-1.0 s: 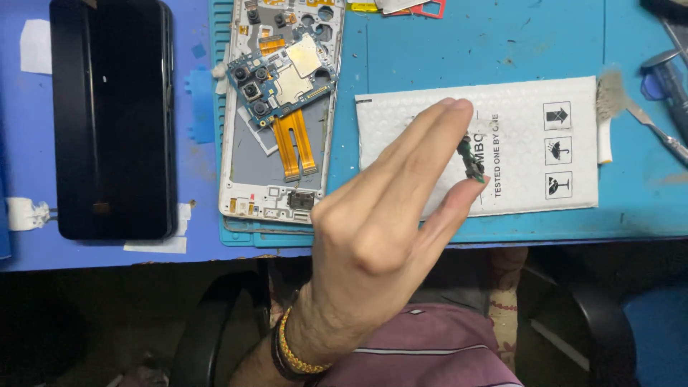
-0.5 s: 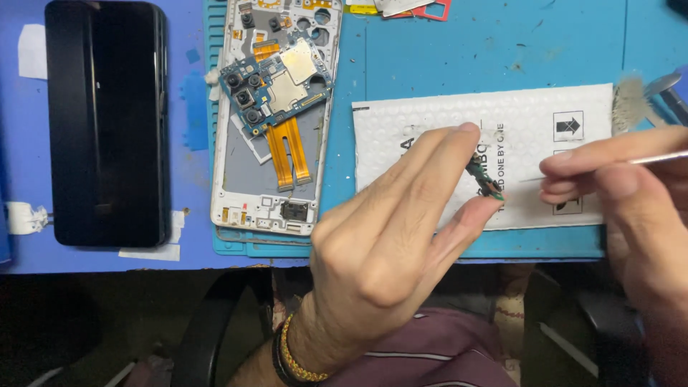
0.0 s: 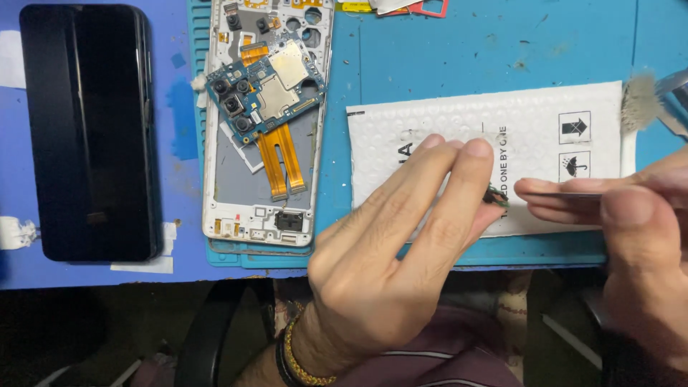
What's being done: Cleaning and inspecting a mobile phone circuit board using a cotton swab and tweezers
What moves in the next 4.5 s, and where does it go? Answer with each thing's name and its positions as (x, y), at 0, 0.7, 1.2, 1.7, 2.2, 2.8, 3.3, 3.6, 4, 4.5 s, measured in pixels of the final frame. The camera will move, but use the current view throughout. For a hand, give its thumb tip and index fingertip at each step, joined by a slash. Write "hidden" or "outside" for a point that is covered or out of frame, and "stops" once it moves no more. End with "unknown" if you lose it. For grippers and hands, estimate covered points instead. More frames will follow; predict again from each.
small green circuit board: (495, 197) (497, 196) (496, 203) (495, 210) (494, 218) (500, 216) stops
thin metal tweezers: (591, 196) (578, 202) (576, 212) (574, 207) (571, 212) (589, 239) (582, 246) stops
left hand: (498, 204)/(481, 153) (501, 204)/(484, 155) (470, 245)/(509, 169) (459, 264)/(507, 174) (455, 215)/(477, 226) (468, 199)/(490, 204) (463, 199)/(489, 209) stops
right hand: (607, 184)/(558, 191) (586, 193)/(547, 201) (568, 204)/(539, 189) (573, 205)/(561, 194) (570, 200)/(549, 203) (636, 267)/(635, 253) (612, 270)/(587, 251) (617, 258)/(573, 238) (612, 265)/(596, 249) (609, 279)/(605, 256)

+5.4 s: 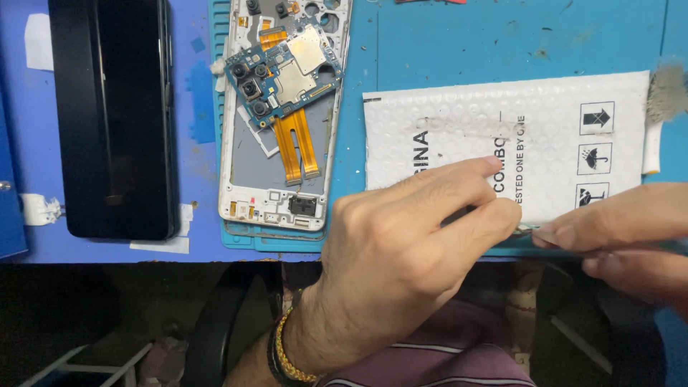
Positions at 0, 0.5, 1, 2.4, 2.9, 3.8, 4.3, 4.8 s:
small green circuit board: (521, 230) (520, 221) (524, 215) stops
thin metal tweezers: (589, 252) (593, 233) (597, 231) (572, 253) (572, 254) (582, 246) (583, 243) (590, 238)
right hand: (601, 273)/(566, 244) (585, 233)/(604, 260) (597, 267)/(617, 218) (581, 297)/(594, 252) (574, 293)/(588, 252) (613, 240)/(558, 224) (600, 246)/(543, 221) (613, 253)/(557, 209)

